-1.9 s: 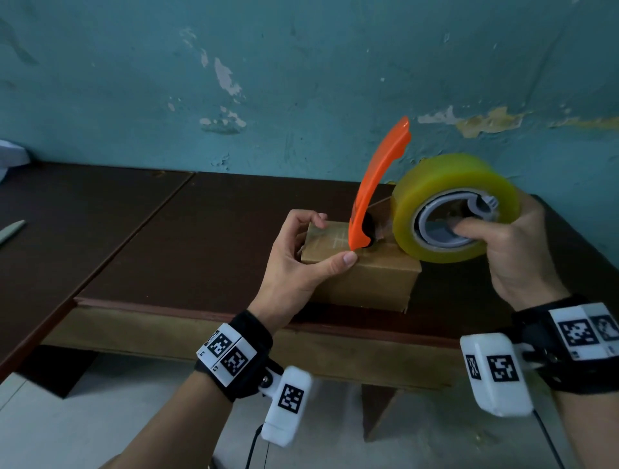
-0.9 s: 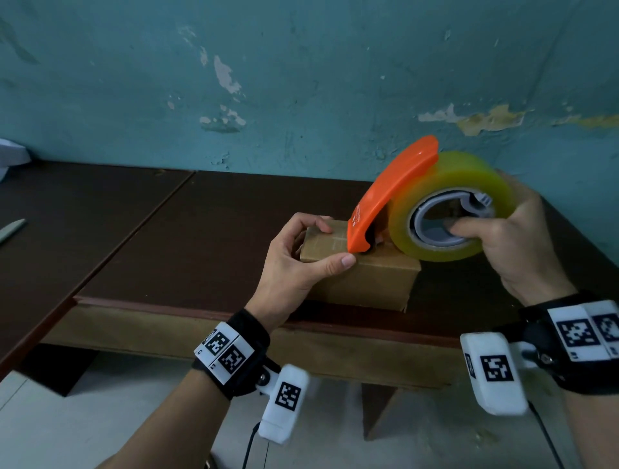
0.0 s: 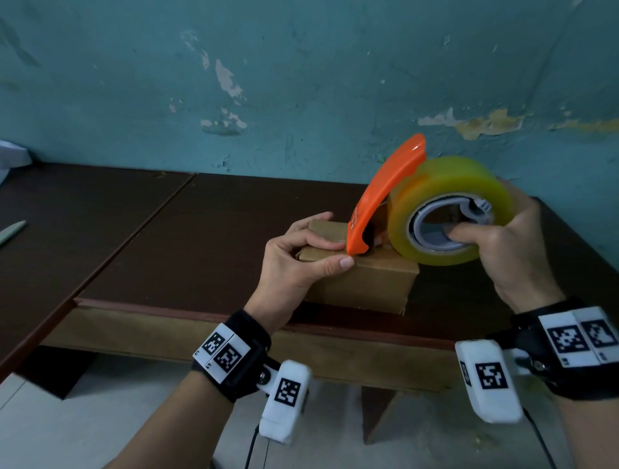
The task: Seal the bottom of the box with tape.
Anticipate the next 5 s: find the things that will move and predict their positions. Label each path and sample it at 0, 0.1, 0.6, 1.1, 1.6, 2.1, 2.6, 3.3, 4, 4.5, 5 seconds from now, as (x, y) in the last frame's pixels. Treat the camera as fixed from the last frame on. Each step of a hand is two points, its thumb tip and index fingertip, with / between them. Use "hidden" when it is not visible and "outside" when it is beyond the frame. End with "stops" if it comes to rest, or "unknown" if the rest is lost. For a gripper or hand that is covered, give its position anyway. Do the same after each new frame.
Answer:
small brown cardboard box: (361, 271) (361, 271) (360, 271) (362, 271) (363, 270) (358, 266) (361, 263) (361, 264) (346, 262) stops
orange tape dispenser with tape roll: (433, 202) (433, 202) (433, 201) (432, 199) (431, 197) (427, 198) (426, 198) (434, 200) (464, 202) (462, 209) (462, 211)
left hand: (348, 262)/(338, 251) (349, 263)/(338, 257) (347, 259)/(319, 218) (355, 261)/(324, 211) (356, 261)/(326, 213) (312, 239)/(328, 215) (362, 271)/(331, 213) (360, 270)/(339, 220) (343, 273)/(332, 229) (337, 272)/(336, 231) (337, 270)/(337, 239)
right hand: (445, 227)/(447, 202) (446, 227)/(447, 203) (447, 220)/(482, 183) (434, 212)/(458, 199) (428, 217)/(434, 203) (424, 220)/(430, 204) (423, 219)/(429, 205) (441, 215)/(444, 196) (476, 215)/(484, 201) (472, 226)/(481, 209) (470, 228)/(479, 206)

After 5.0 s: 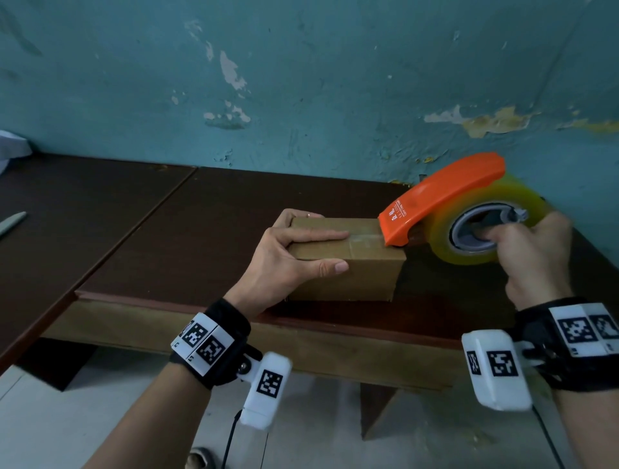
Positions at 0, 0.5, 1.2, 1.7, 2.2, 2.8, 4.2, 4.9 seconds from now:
small brown cardboard box: (348, 257) (343, 259) (342, 258) (347, 258) (362, 247) (363, 249) stops
orange tape dispenser with tape roll: (469, 210) (460, 214) (456, 222) (455, 223) (451, 224) (453, 219) (455, 210) (454, 211)
left hand: (342, 267)/(342, 236) (331, 241)/(339, 229) (339, 222)/(339, 205) (348, 216)/(341, 216) (401, 251)/(374, 201) (397, 255)/(369, 201) (399, 253)/(352, 207) (401, 265)/(354, 218)
right hand: (477, 227)/(486, 205) (467, 234)/(485, 206) (462, 244)/(470, 223) (460, 247)/(470, 225) (457, 248)/(465, 228) (455, 226)/(478, 218) (447, 232)/(456, 207) (447, 233)/(456, 210)

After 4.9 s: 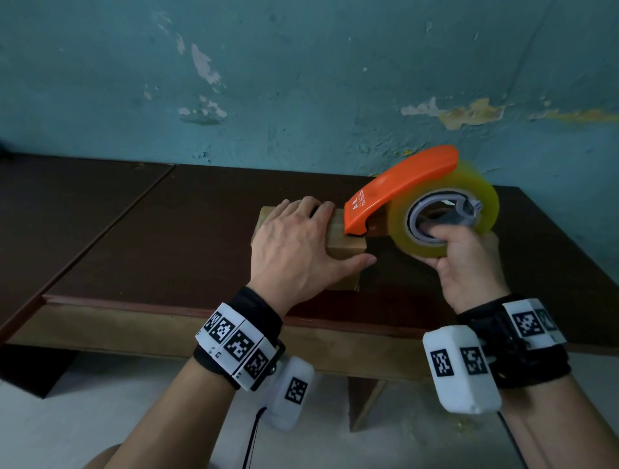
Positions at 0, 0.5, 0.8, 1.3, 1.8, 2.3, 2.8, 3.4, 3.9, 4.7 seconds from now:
small brown cardboard box: (336, 248) (336, 249) (337, 249) (338, 248) (333, 244) (331, 246) (340, 244) (261, 240) stops
orange tape dispenser with tape roll: (427, 202) (431, 203) (433, 201) (437, 202) (473, 214) (466, 217) (455, 229) (445, 233) (432, 241) (450, 240)
left hand: (374, 258)/(329, 212) (373, 256)/(332, 213) (373, 257)/(332, 213) (373, 257)/(332, 213) (368, 254)/(328, 209) (367, 256)/(327, 213) (365, 255)/(340, 201) (364, 253)/(347, 209) stops
right hand: (421, 224)/(429, 201) (429, 223)/(437, 199) (437, 224)/(442, 205) (443, 225)/(448, 205) (477, 232)/(485, 210) (478, 242)/(487, 226) (467, 251)/(475, 228) (451, 259)/(457, 230) (455, 195)/(435, 211) (462, 204)/(457, 211)

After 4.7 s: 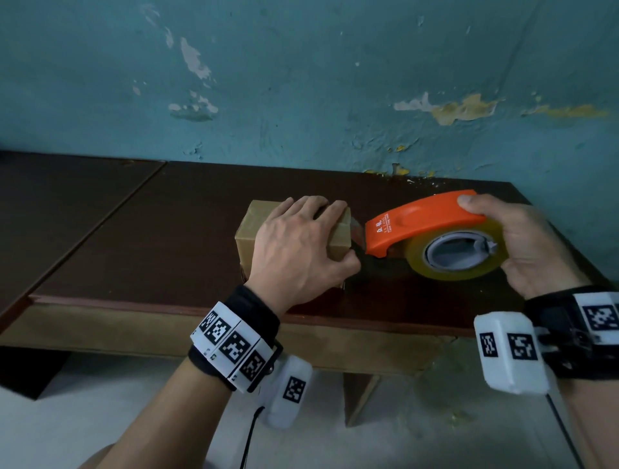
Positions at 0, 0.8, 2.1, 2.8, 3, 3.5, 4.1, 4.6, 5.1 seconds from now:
orange tape dispenser with tape roll: (442, 235) (420, 220) (400, 215) (401, 236) (399, 238) (419, 239) stops
right hand: (454, 198)/(449, 206) (414, 178)/(438, 205) (385, 221)/(428, 212) (383, 250)/(419, 233) (393, 207)/(410, 194) (362, 232)/(358, 223) (358, 227)/(356, 239) (351, 228)/(345, 241) (354, 222)/(343, 247)

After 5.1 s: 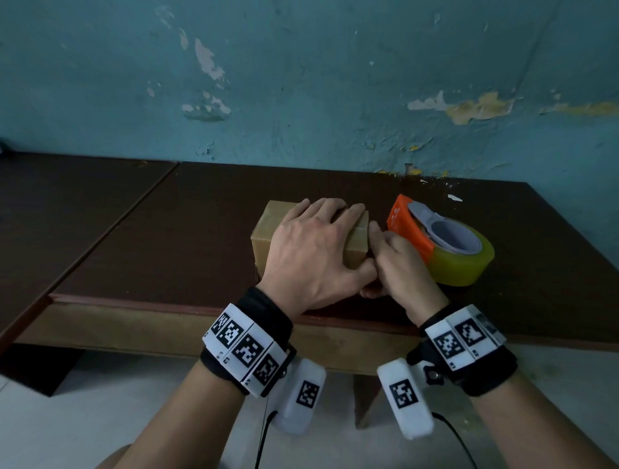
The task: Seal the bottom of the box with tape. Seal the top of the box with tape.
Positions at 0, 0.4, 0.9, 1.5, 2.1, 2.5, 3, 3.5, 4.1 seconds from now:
small brown cardboard box: (264, 235) (261, 235) (260, 234) (318, 240) (332, 241) (340, 236) (343, 256) stops
orange tape dispenser with tape roll: (442, 242) (442, 242) (442, 242) (442, 242) (423, 229) (444, 207) (420, 188) (369, 198) (391, 226)
left hand: (372, 258)/(356, 209) (365, 253)/(355, 208) (372, 243)/(352, 211) (328, 238)/(349, 220) (317, 210)/(295, 182) (356, 243)/(311, 185) (290, 163)/(325, 202) (285, 187)/(314, 206) (303, 227)/(309, 237)
right hand: (370, 223)/(359, 248) (366, 237)/(363, 249) (386, 241)/(368, 247) (430, 203)/(421, 206) (400, 262)/(443, 218) (444, 195)/(450, 225) (478, 178)/(444, 196) (446, 193)/(416, 208) (429, 208)/(419, 226)

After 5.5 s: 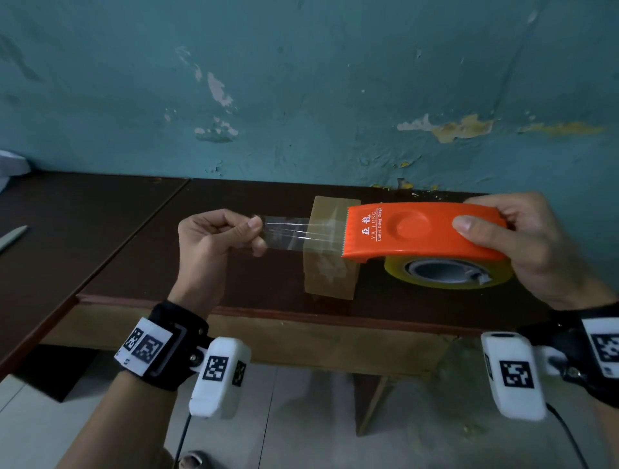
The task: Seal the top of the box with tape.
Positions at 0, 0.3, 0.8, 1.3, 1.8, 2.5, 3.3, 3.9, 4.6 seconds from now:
orange tape dispenser with tape roll: (430, 242) (428, 242) (430, 242) (440, 242) (441, 249) (452, 251) (473, 248) (454, 254) (439, 248)
left hand: (260, 222)/(253, 239) (261, 222)/(254, 237) (263, 221)/(255, 240) (272, 222)/(267, 239) (272, 223)/(265, 239) (267, 219)/(260, 237) (266, 222)/(261, 237) (313, 231)/(306, 241) (302, 222)/(295, 236)
right hand: (462, 220)/(465, 248) (458, 218)/(461, 247) (444, 216)/(474, 252) (454, 218)/(483, 253) (462, 228)/(478, 258) (469, 232)/(493, 264) (486, 228)/(504, 258) (439, 239)/(490, 266) (427, 238)/(462, 261)

